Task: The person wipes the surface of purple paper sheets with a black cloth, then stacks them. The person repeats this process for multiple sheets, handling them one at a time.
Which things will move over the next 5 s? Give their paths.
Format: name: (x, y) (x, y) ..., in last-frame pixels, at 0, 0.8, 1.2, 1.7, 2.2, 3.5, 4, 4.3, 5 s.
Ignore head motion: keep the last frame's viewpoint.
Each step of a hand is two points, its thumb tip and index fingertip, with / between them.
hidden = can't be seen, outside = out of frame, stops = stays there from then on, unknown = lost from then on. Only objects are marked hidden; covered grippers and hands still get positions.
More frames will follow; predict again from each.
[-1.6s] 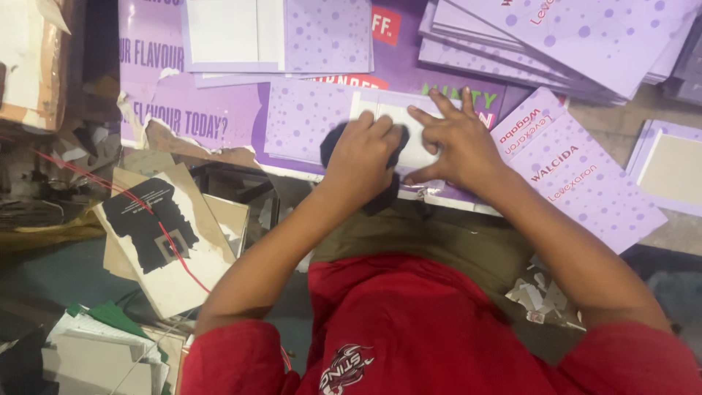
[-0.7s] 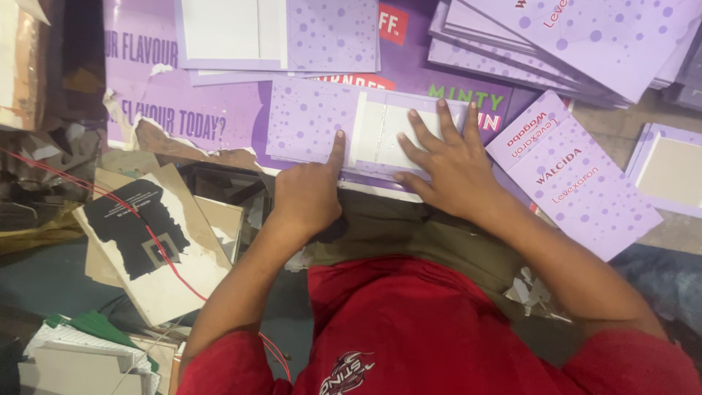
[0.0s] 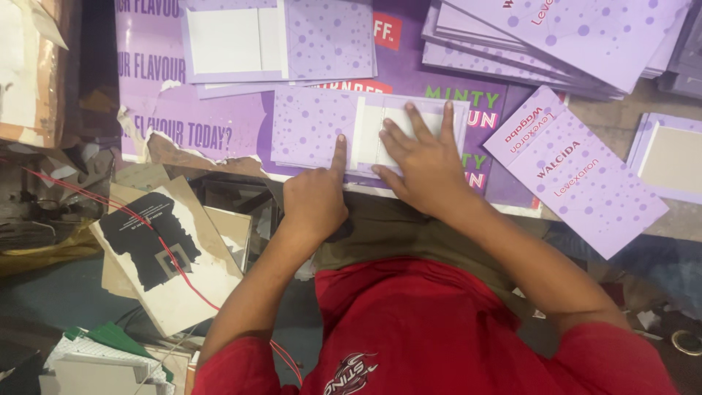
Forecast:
black cloth: (339, 229) hidden hidden (337, 229) (333, 226) (382, 109) (426, 127) (324, 100) (428, 125)
purple dotted WALCIDA sheet: (575, 172) (575, 172) (574, 161) (563, 170) (466, 152) (355, 130) (352, 128) (350, 124) (360, 132)
left hand: (332, 199)/(337, 137) (334, 200)/(334, 133) (332, 193)/(334, 132) (331, 195)/(333, 135) (325, 200)/(313, 143) (383, 114)/(371, 108) (428, 137)/(418, 126) (347, 107)/(329, 104) (427, 121)/(424, 109)
right hand: (379, 170)/(386, 134) (391, 194)/(396, 141) (552, 222)/(615, 142) (581, 243)/(627, 146) (513, 230)/(560, 117) (426, 187)/(446, 103) (428, 173)/(442, 95) (425, 182)/(452, 96) (462, 138)/(461, 127)

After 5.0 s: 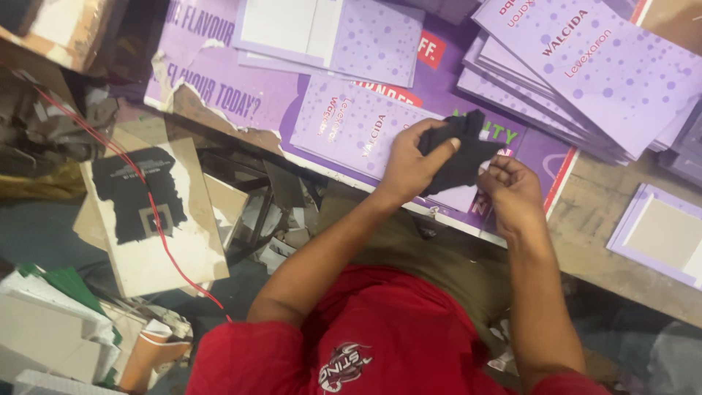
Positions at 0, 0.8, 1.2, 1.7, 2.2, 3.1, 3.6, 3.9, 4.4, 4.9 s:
black cloth: (458, 151) (339, 101) (234, 153) (341, 119) (328, 93) (261, 102) (241, 109) (245, 113) (359, 144) (544, 167)
purple dotted WALCIDA sheet: (389, 143) (404, 119) (411, 139) (393, 145) (400, 135) (401, 135) (392, 138) stops
purple dotted WALCIDA sheet: (592, 60) (592, 60) (592, 60) (592, 60) (592, 60) (592, 60) (592, 60) (602, 63) (597, 52) (604, 50)
left hand: (459, 147)/(458, 136) (350, 134)/(307, 90) (236, 183)/(229, 129) (360, 137)/(348, 101) (344, 108)/(344, 81) (254, 94)/(248, 78) (231, 101)/(235, 85) (231, 105)/(237, 85) (363, 138)/(358, 116) (557, 162)/(551, 150)
right hand: (481, 174)/(482, 164) (505, 159)/(490, 159) (472, 195)/(493, 203) (461, 158)/(461, 149) (476, 149)/(474, 135) (477, 160)/(476, 147) (539, 134)/(572, 130) (633, 116)/(684, 118) (652, 119)/(697, 118) (678, 120)/outside

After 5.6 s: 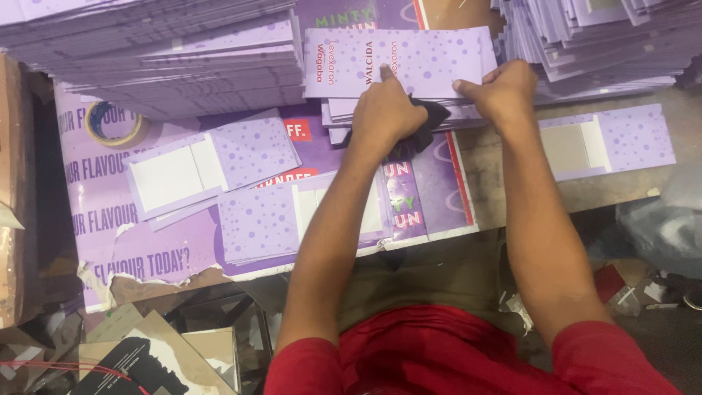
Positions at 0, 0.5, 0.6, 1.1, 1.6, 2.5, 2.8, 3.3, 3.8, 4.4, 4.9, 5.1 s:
black cloth: (417, 129) (410, 134) (411, 133) (377, 179) (159, 302) (333, 208) (179, 226) (161, 264) (241, 220) (178, 242) (187, 244) (185, 245)
purple dotted WALCIDA sheet: (400, 63) (397, 60) (400, 60) (455, 108) (309, 208) (299, 211) (312, 206) (291, 211) (296, 228) (303, 229) (305, 220) (303, 221)
left hand: (418, 114)/(380, 66) (408, 116)/(376, 67) (408, 117)/(381, 62) (388, 163)/(321, 115) (156, 297)/(129, 303) (359, 215)/(360, 201) (183, 232)/(174, 227) (162, 269)/(148, 265) (262, 215)/(247, 209) (190, 238)/(179, 235) (178, 248)/(169, 247) (170, 251)/(167, 249)
right hand: (461, 84)/(491, 88) (445, 48)/(440, 41) (462, 51)/(449, 44) (542, 145)/(508, 111) (382, 216)/(369, 213) (370, 217)/(358, 224) (379, 217)/(370, 215) (361, 233)/(357, 224) (363, 237)/(372, 228) (369, 235)/(367, 211) (368, 212)/(370, 197) (365, 209)/(368, 192)

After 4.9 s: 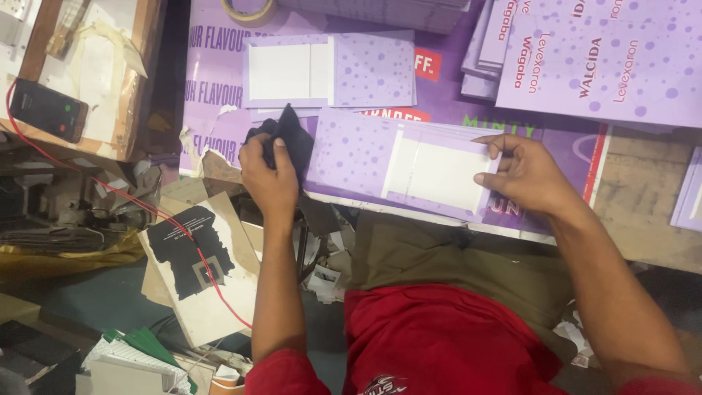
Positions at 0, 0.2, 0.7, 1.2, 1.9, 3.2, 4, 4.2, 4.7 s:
black cloth: (285, 140) (283, 141) (286, 139) (286, 145) (353, 222) (256, 167) (284, 97) (268, 118) (198, 113)
purple dotted WALCIDA sheet: (609, 77) (609, 77) (621, 56) (615, 50) (435, 166) (402, 152) (389, 156) (392, 162) (387, 164)
left hand: (277, 142)/(268, 138) (269, 142)/(265, 138) (268, 139)/(264, 137) (268, 140)/(263, 139) (324, 184)/(334, 166) (220, 152)/(224, 144) (283, 100)/(268, 86) (265, 102)/(230, 95) (250, 134)/(227, 110)
right hand: (478, 177)/(490, 161) (478, 172)/(492, 155) (665, 91)/(699, 97) (655, 76)/(674, 74) (495, 228)/(490, 191) (489, 199)/(468, 202) (452, 169)/(466, 172) (457, 170)/(475, 173) (460, 168)/(479, 170)

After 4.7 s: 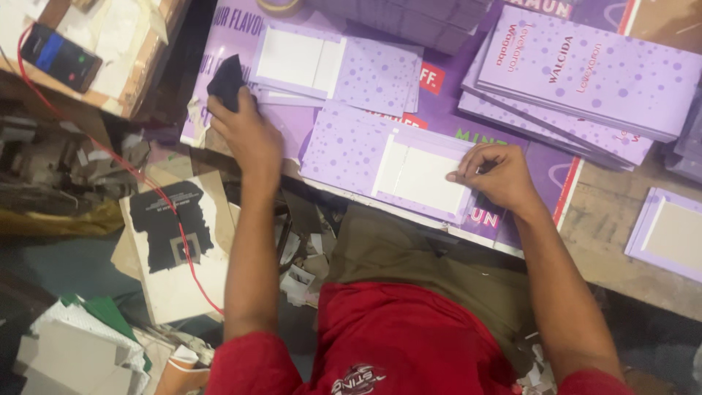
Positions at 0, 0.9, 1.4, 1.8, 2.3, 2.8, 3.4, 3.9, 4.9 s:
black cloth: (227, 84) (223, 101) (223, 101) (223, 101) (223, 101) (466, 142) (518, 116) (530, 104) (332, 159)
stack of purple sheets with white panels: (386, 170) (403, 164) (431, 171) (389, 171) (403, 174) stops
purple dotted WALCIDA sheet: (388, 162) (404, 163) (429, 181) (388, 172) (403, 174) stops
purple dotted WALCIDA sheet: (588, 72) (588, 72) (588, 72) (588, 72) (599, 71) (595, 79) (606, 76) outside (324, 169)
left hand: (266, 119)/(250, 93) (358, 148)/(344, 142) (368, 189)/(349, 156) (339, 164)/(305, 131) (236, 100)/(182, 79) (488, 122)/(467, 82) (528, 100)/(504, 61) (533, 84)/(521, 31) (345, 149)/(344, 125)
right hand: (454, 180)/(470, 182) (437, 210)/(506, 149) (471, 203)/(520, 172) (439, 192)/(465, 173) (635, 115)/(677, 124) (640, 119)/(677, 135) (661, 108)/outside outside (428, 191)/(431, 177)

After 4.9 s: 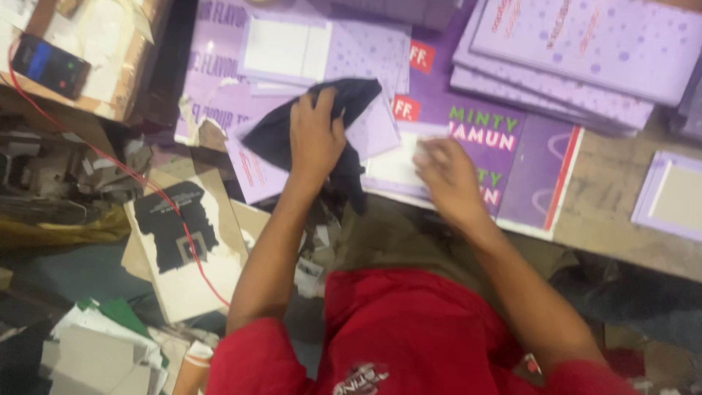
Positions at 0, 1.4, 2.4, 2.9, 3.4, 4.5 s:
black cloth: (318, 129) (351, 142) (230, 165) (247, 123) (393, 158) (270, 172)
purple dotted WALCIDA sheet: (313, 143) (354, 135) (373, 169) (374, 134) (365, 139) (348, 145)
left hand: (333, 121)/(330, 96) (383, 127)/(364, 123) (184, 141)/(204, 123) (245, 109)/(234, 103) (462, 167)/(450, 145) (269, 136)/(255, 136)
right hand: (419, 159)/(423, 145) (417, 147)/(408, 138) (455, 154)/(462, 142) (442, 164)/(446, 152) (456, 162)/(463, 151) (420, 158)/(445, 145)

